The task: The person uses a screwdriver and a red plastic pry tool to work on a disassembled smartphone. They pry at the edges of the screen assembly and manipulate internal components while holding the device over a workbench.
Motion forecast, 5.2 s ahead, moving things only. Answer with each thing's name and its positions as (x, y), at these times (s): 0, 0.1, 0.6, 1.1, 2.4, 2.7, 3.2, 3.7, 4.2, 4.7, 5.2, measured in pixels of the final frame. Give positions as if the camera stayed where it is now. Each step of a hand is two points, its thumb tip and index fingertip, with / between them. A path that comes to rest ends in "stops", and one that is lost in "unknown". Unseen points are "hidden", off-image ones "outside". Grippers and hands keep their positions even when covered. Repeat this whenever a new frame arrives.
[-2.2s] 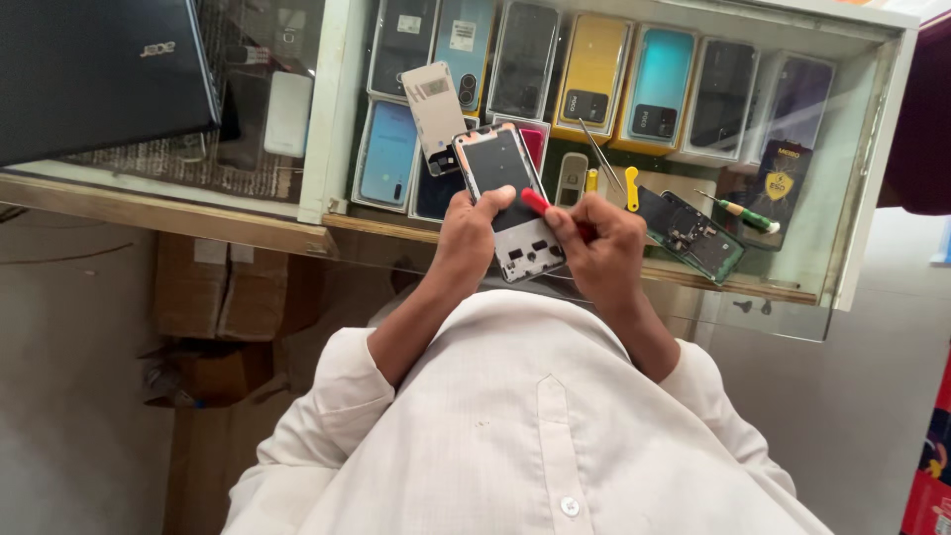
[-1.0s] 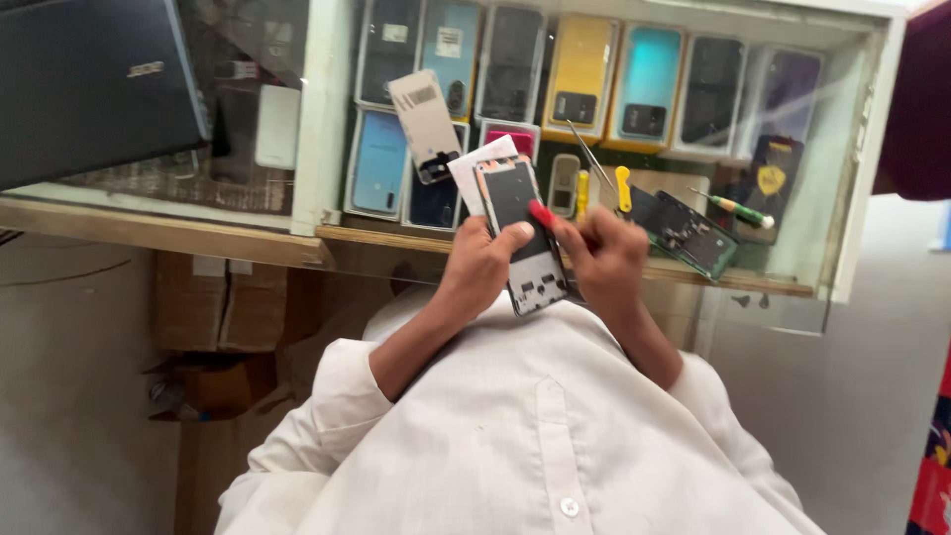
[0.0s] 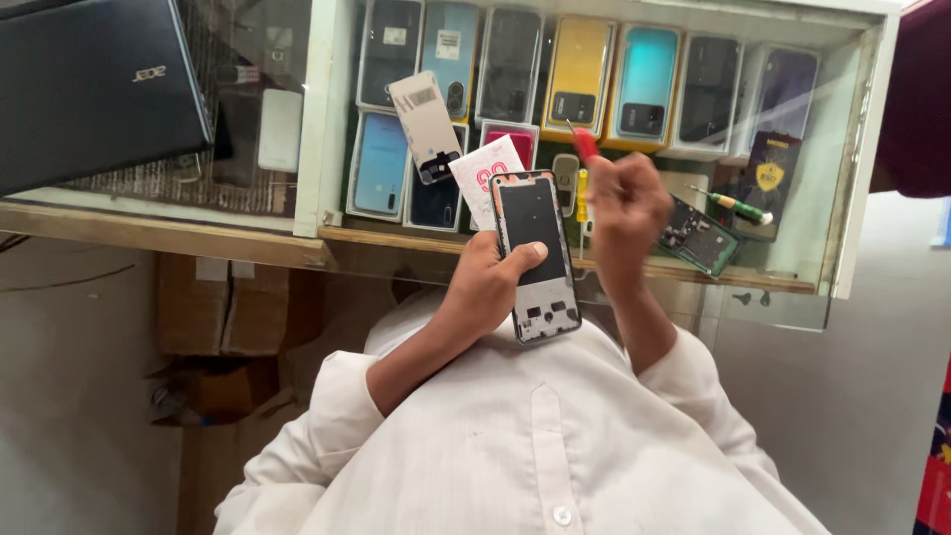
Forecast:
disassembled smartphone frame: (535, 257) (536, 257) (538, 266) (537, 263) (526, 240) (526, 246) (508, 239) (506, 217) (505, 211) stops
red toothbrush: (600, 172) (596, 202) (613, 191) (616, 211) (653, 242) (634, 288) (660, 225) (648, 203) stops
yellow-handled screwdriver: (582, 217) (582, 217) (582, 217) (582, 217) (582, 217) (582, 217) (582, 217) (605, 187) (630, 221) (594, 242) (577, 247)
left hand: (537, 251)/(546, 245) (538, 251)/(542, 252) (534, 252)/(542, 256) (533, 251)/(545, 255) (541, 239)/(536, 218) (540, 243)/(535, 226) (527, 239)/(528, 232) (520, 215)/(514, 216) stops
right hand: (595, 165)/(596, 195) (594, 189)/(600, 217) (608, 183)/(613, 212) (613, 203)/(614, 225) (662, 233)/(655, 254) (637, 282)/(623, 291) (651, 222)/(658, 220) (592, 215)/(611, 183) (648, 249)/(627, 268) (570, 275)/(577, 269) (557, 283)/(565, 271)

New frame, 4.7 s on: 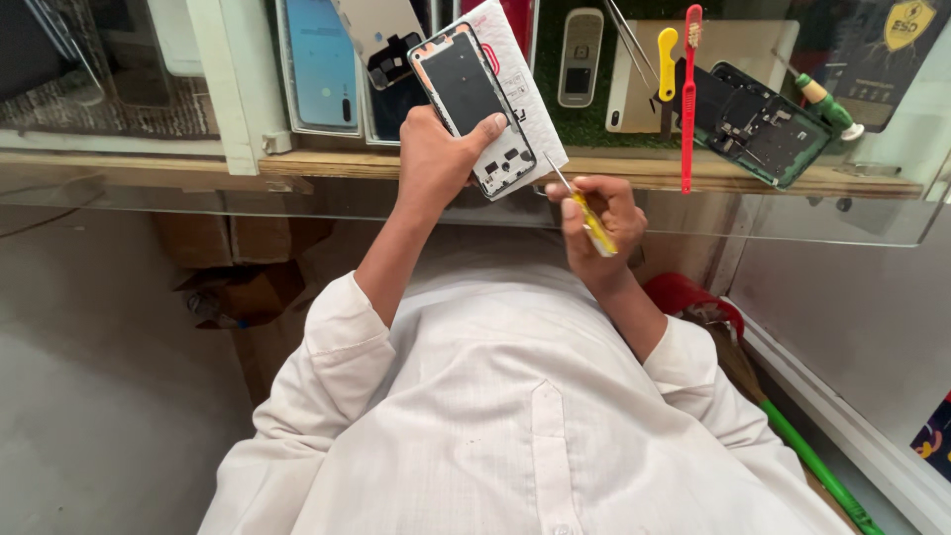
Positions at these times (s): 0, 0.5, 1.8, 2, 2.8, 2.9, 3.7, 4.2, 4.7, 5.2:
yellow-handled screwdriver: (582, 208) (560, 217) (550, 217) (547, 216) (548, 218) (549, 218) (546, 213) (545, 211) (543, 206) (588, 111)
right hand: (569, 197)/(578, 186) (552, 209)/(561, 195) (539, 207)/(549, 204) (537, 206)/(548, 201) (536, 206)/(547, 203) (536, 206)/(547, 203) (535, 200)/(545, 197) (530, 196)/(540, 193) (529, 195)/(541, 189) (560, 101)/(594, 125)

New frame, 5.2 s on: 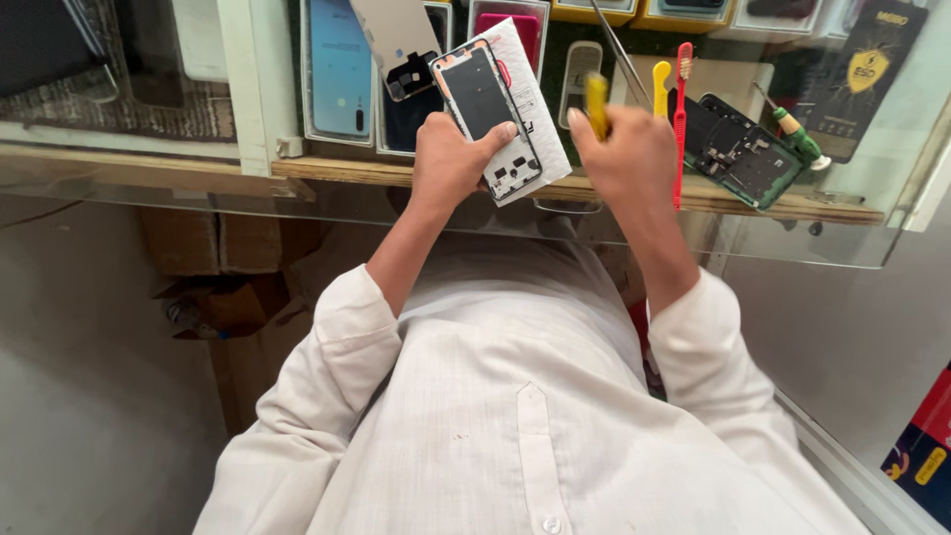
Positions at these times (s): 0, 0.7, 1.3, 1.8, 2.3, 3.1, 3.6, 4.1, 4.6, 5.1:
disassembled smartphone frame: (487, 120) (470, 131) (468, 120) (478, 137) (485, 134) (477, 132) stops
yellow-handled screwdriver: (599, 126) (571, 52) stops
metal tweezers: (621, 56) (621, 56) (655, 66) (616, 169) (603, 177) (588, 218) (574, 228) (573, 226) (580, 221) (578, 215)
white packet with red print: (505, 108) (469, 123) (475, 127) (495, 132) (508, 146) (501, 139) stops
left hand: (513, 129)/(501, 136) (486, 134)/(486, 148) (487, 127)/(486, 139) (497, 143)/(495, 157) (506, 143)/(500, 153) (504, 137)/(497, 141) (502, 138)/(497, 142) (504, 136)/(498, 136) (503, 137)/(496, 141) (503, 142)/(492, 146)
right hand: (573, 116)/(603, 141) (549, 149)/(550, 134) (659, 14)/(652, 22) (605, 161)/(607, 158) (583, 173)/(586, 183) (564, 200)/(572, 192) (555, 204)/(564, 205) (554, 197)/(560, 204) (559, 192)/(560, 199) (555, 190)/(556, 195)

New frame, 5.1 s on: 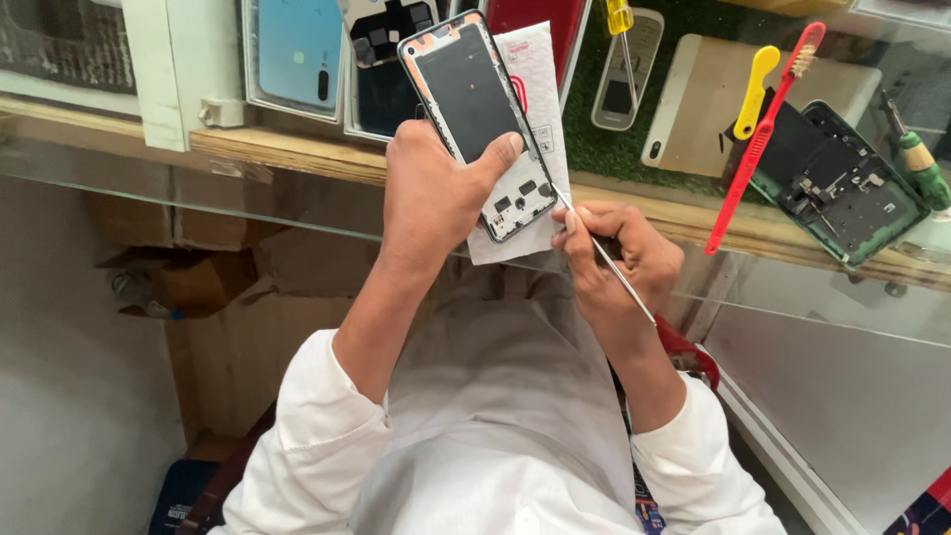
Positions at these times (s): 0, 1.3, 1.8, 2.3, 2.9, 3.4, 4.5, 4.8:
metal tweezers: (606, 257) (598, 254) (596, 252) (588, 224) (575, 198) (570, 168) (558, 123) (552, 107)
right hand: (576, 216)/(577, 223) (565, 207)/(574, 210) (561, 199)/(570, 204) (553, 182)/(569, 192) (543, 155)/(560, 169) (534, 122)/(552, 140) (521, 74)/(539, 92) (510, 55)/(532, 73)

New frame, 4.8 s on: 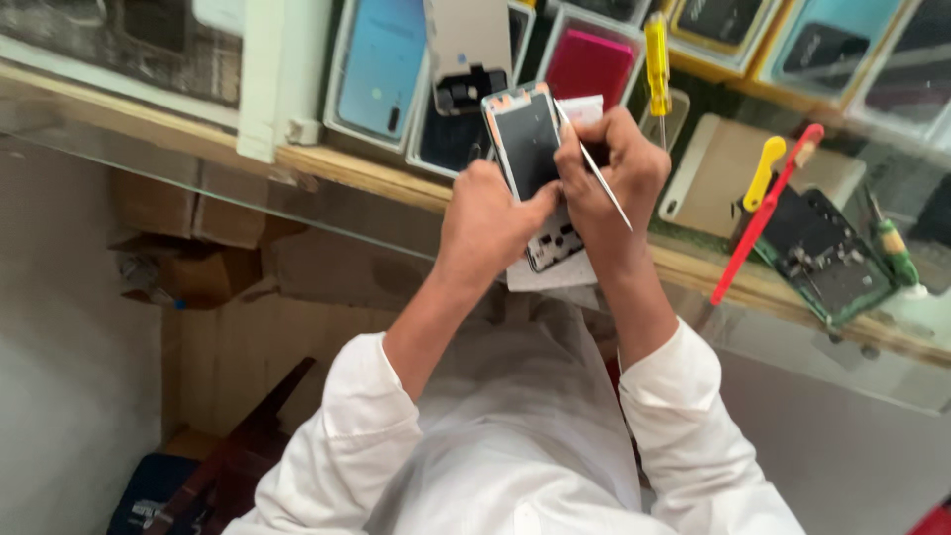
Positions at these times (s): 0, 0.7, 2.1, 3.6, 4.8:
metal tweezers: (594, 166) (587, 157) (621, 103) (622, 86) (629, 111)
left hand: (559, 186)/(541, 190) (555, 188)/(527, 214) (555, 183)/(536, 191) (555, 183)/(516, 199) (550, 180)/(516, 197)
right hand: (565, 122)/(581, 138) (560, 111)/(572, 124) (566, 80)/(573, 91) (567, 64)/(579, 79) (573, 95)/(585, 111)

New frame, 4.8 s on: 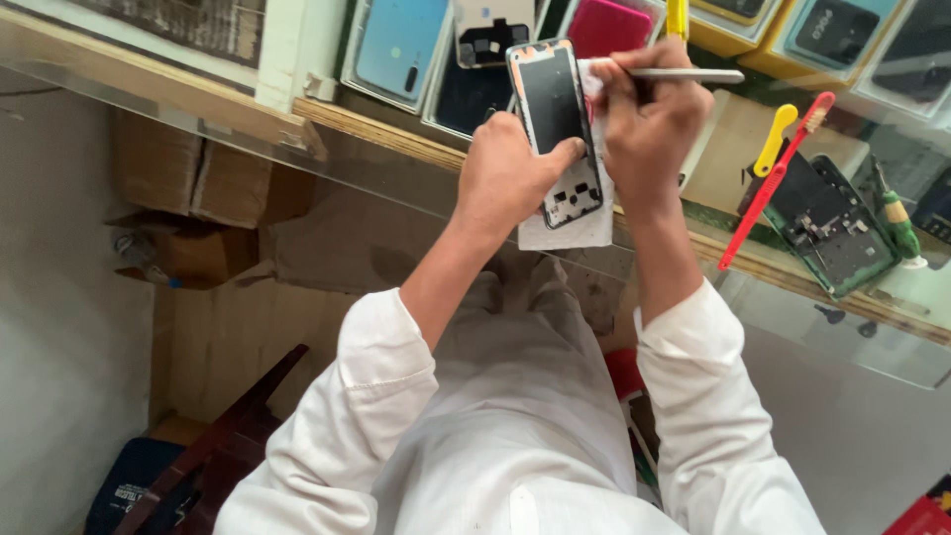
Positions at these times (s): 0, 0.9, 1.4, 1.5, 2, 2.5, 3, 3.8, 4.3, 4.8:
metal tweezers: (663, 73) (659, 102) (668, 113) (674, 101) (652, 126) (663, 96) (689, 92) (697, 80) (665, 94) (663, 68)
right hand: (608, 56)/(618, 73) (604, 83)/(618, 98) (610, 100)/(619, 112) (612, 91)/(619, 100) (599, 106)/(608, 110) (608, 93)/(615, 102) (624, 76)/(626, 86) (629, 87)/(633, 96) (613, 74)/(615, 93) (609, 59)/(612, 72)

